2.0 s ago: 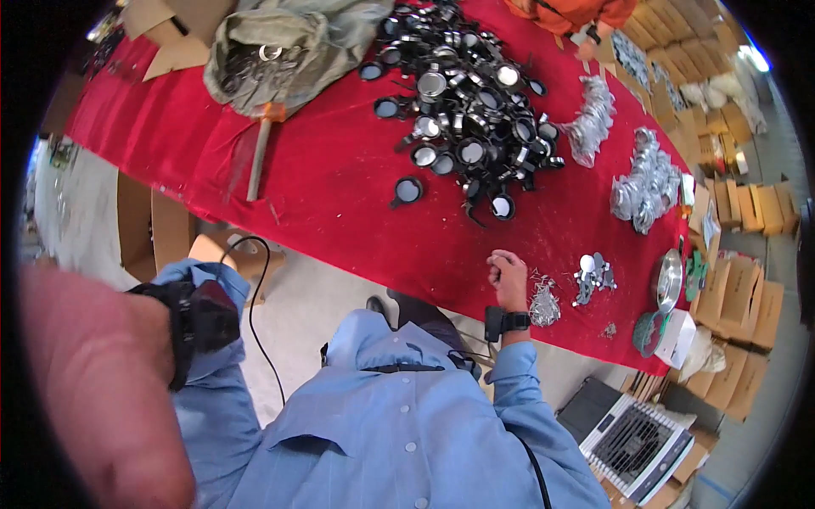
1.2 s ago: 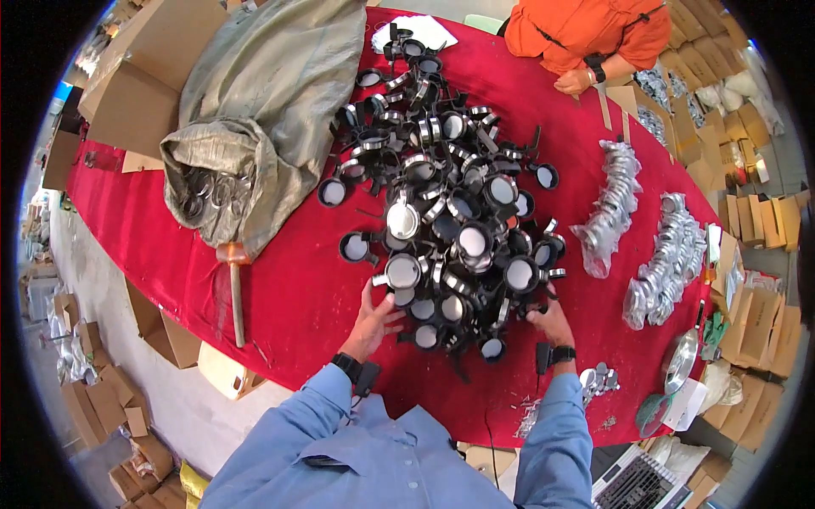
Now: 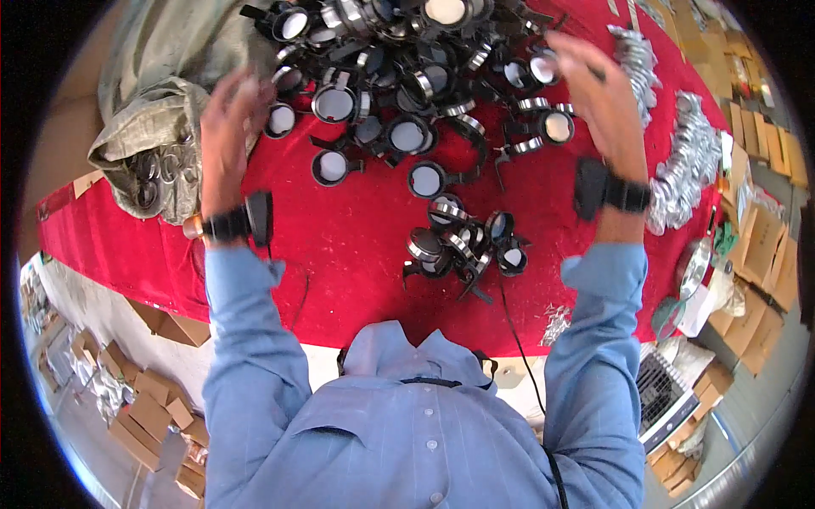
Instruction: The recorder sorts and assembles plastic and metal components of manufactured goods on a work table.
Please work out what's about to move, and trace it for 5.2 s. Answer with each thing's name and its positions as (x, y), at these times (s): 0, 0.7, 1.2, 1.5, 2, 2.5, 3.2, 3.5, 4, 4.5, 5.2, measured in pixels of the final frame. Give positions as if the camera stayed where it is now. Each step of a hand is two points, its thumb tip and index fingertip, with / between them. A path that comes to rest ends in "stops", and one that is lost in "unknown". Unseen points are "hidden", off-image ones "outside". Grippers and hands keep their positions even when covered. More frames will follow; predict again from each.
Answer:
large pile of black plastic lids with metal rims: (401, 64) (401, 64) (401, 64) (401, 64) (421, 31) (405, 22) (409, 16) stops
bunch of black plastic lids: (461, 244) (442, 197) (393, 89) hidden hidden hidden hidden hidden hidden hidden hidden
small bunch of black plastic lids: hidden hidden hidden hidden hidden hidden (459, 167) (466, 163) (468, 163) (450, 130) hidden
left hand: (259, 81)/(258, 67) (409, 217)/(419, 211) (333, 120)/(351, 99) (247, 101)/(257, 88) (342, 119)/(333, 119) (366, 114)/(373, 113) (371, 140)/(347, 112) (441, 199)/(431, 132) (443, 183)/(451, 134) (427, 160)/(422, 102) (399, 286)/(391, 266)
right hand: (569, 73)/(559, 58) (464, 221)/(474, 202) (411, 73)/(407, 57) (558, 70)/(566, 65) (489, 91)/(493, 84) (440, 99)/(447, 81) (549, 99)/(560, 86) (509, 139)/(517, 137) (489, 180)/(489, 179) (488, 153)/(482, 153) (443, 293)/(469, 275)

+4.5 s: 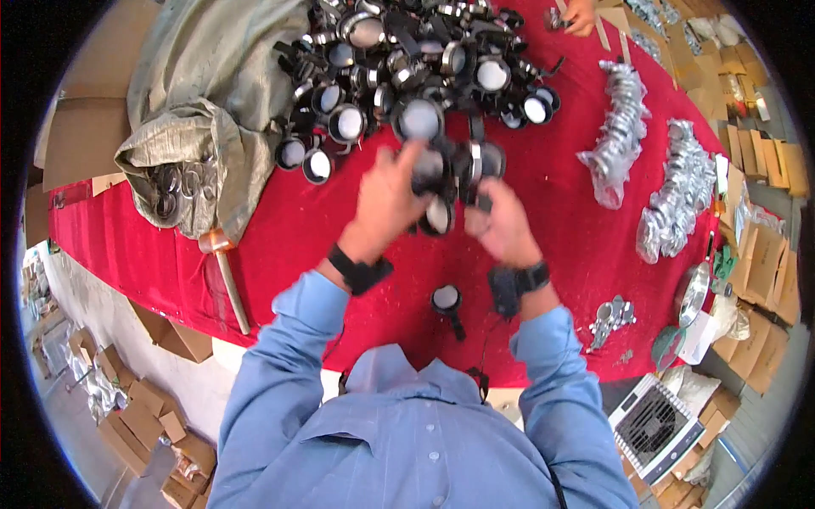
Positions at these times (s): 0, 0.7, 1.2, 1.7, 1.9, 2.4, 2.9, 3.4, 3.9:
large pile of black plastic lids with metal rims: (401, 64) (401, 64) (420, 51) (418, 42) stops
pile of tabbed metal discs: (611, 318) (611, 318) (611, 318) (619, 329) (620, 315) (611, 328) (612, 331) (613, 341) (607, 335)
left hand: (421, 194)/(417, 141) (395, 315)/(388, 296) (286, 139)/(300, 124) (400, 312)/(401, 305) (452, 327)/(451, 320) (570, 314)/(571, 297) (584, 323)/(592, 305) (606, 273)/(597, 253) (634, 228)/(626, 204)
right hand: (476, 187)/(471, 187) (438, 324)/(463, 306) (432, 227)/(437, 207) (576, 286)/(586, 277) (585, 289)/(598, 281) (619, 314)/(629, 303) (606, 318)/(609, 308) (616, 303)/(612, 297) (605, 322)/(600, 316)

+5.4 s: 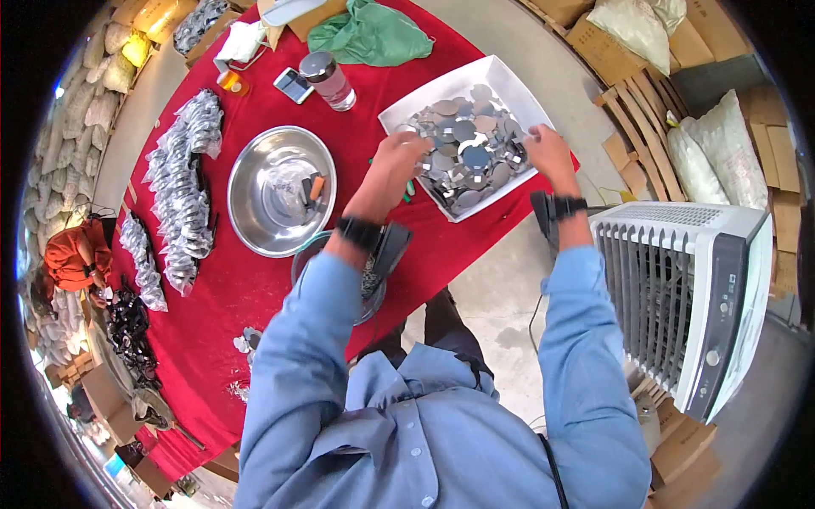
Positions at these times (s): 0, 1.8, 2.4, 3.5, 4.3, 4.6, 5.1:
handful of tabbed metal discs: hidden hidden hidden (506, 160) (493, 162) (495, 160) (516, 141)
left hand: (431, 151)/(427, 140) (473, 140)/(468, 146) (505, 138)/(503, 152) (509, 149)/(501, 150) (488, 197)/(490, 159) (485, 186)/(489, 161) (514, 156)/(508, 145)
right hand: (526, 140)/(533, 135) (505, 138)/(507, 145) (518, 140)/(519, 148) (503, 189)/(506, 139) (495, 188)/(497, 157) (498, 182)/(502, 152) (517, 163)/(514, 150)

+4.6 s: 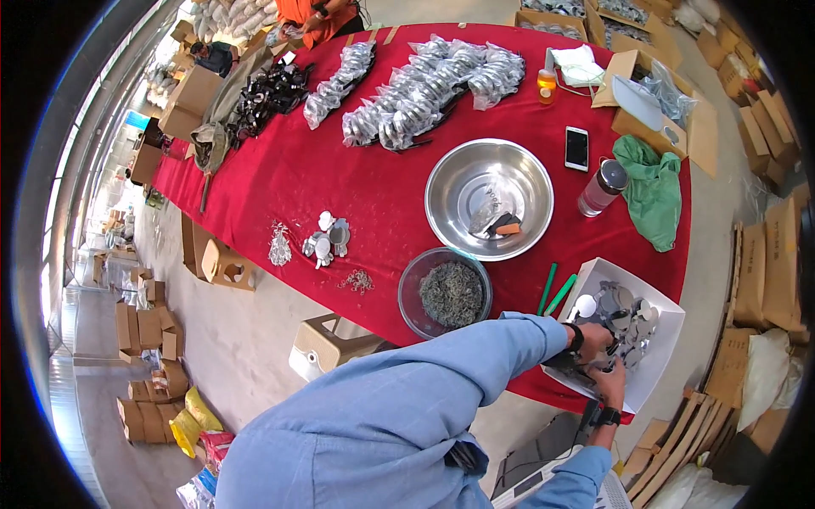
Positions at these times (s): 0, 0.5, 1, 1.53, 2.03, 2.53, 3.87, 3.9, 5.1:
handful of tabbed metal discs: (604, 356) (629, 368) (620, 360) (374, 244) (339, 240) (346, 238) hidden hidden hidden
left hand: (579, 362)/(600, 352) (616, 374)/(622, 362) (602, 362)/(611, 343) (366, 257)/(377, 240) (322, 240)/(338, 220) (341, 214)/(347, 195) (338, 270)/(340, 256) (338, 283)/(341, 270) (435, 318)/(430, 308)
right hand: (588, 370)/(612, 356) (613, 381)/(621, 371) (597, 375)/(629, 343) (367, 260)/(386, 235) (342, 248)/(361, 231) (373, 247)/(373, 229) (394, 271)/(398, 261) (399, 277)/(404, 267) (478, 297)/(485, 303)

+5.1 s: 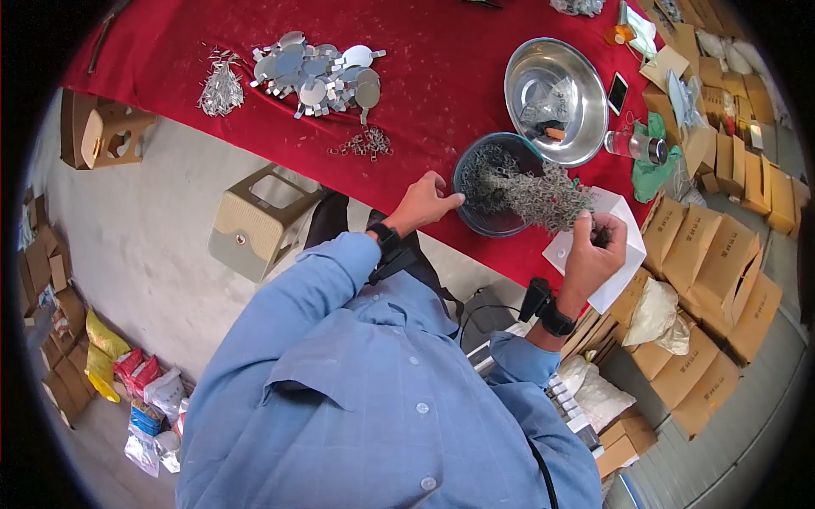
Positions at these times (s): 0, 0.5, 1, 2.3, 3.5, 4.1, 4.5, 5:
translucent teal plastic bowl: (499, 185) (498, 189) (450, 190) (254, 138) (243, 110) (275, 99) (425, 140) (506, 190)
large tangled clump of metal springs: (541, 196) (599, 226) (640, 252) (567, 200) (564, 180) (580, 181) (646, 229) (492, 189)
small heap of loose metal springs: hidden (486, 185) (443, 183) (264, 127) (282, 115) (287, 118) stops
left hand: (458, 197)/(441, 182) (466, 199)/(466, 196) (425, 200)/(424, 204) (272, 175)/(259, 177) (246, 161)/(235, 157) (268, 153)/(264, 149) (393, 169)/(386, 165) (468, 218)/(473, 215)
right hand: (583, 213)/(591, 222) (662, 255)/(668, 269) (720, 296)/(725, 312) (648, 192)/(659, 206) (640, 175)/(650, 186) (652, 178)/(664, 192) (731, 253)/(742, 269) (620, 229)/(622, 230)

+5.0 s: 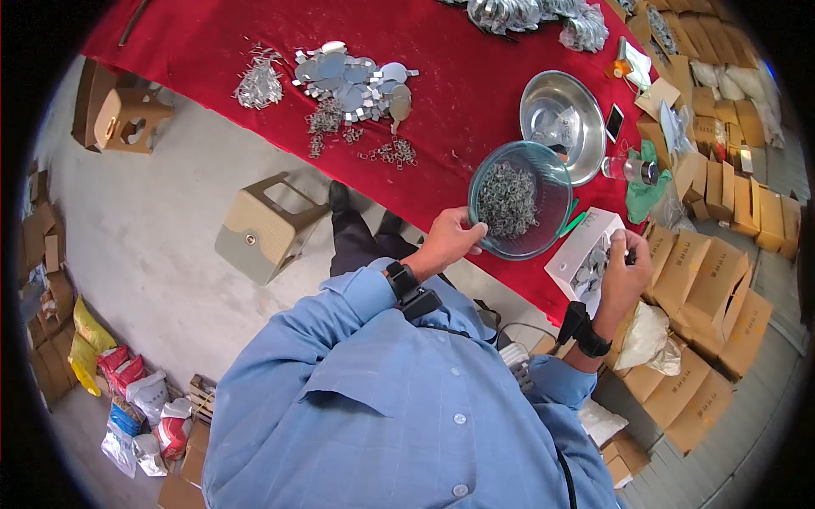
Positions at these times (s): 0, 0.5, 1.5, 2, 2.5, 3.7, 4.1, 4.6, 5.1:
pile of tabbed metal discs: (354, 84) (354, 84) (354, 84) (352, 81) (345, 64) (358, 74) stops
translucent teal plastic bowl: (520, 200) (507, 231) (503, 211) stops
large tangled clump of metal springs: (507, 200) (494, 230) (491, 210) stops
small heap of loose metal springs: (325, 123) (325, 123) (325, 123) (324, 124) (323, 125) (325, 133) (338, 132) (327, 138) (330, 136)
left hand: (485, 224)/(488, 223) (474, 244)/(473, 246) (384, 156)/(390, 150) (343, 133)/(342, 110) (331, 133)/(328, 118) (312, 139)/(309, 123) (328, 147)/(330, 134) (321, 138)/(323, 133) (318, 158)/(315, 138)
right hand: (618, 232)/(620, 235) (538, 256)/(539, 265) (538, 229)/(541, 223) (378, 142)/(396, 102) (355, 98)/(370, 73) (393, 154)/(401, 149) (355, 152)/(364, 124) (394, 160)/(399, 150) (346, 155)/(348, 132)

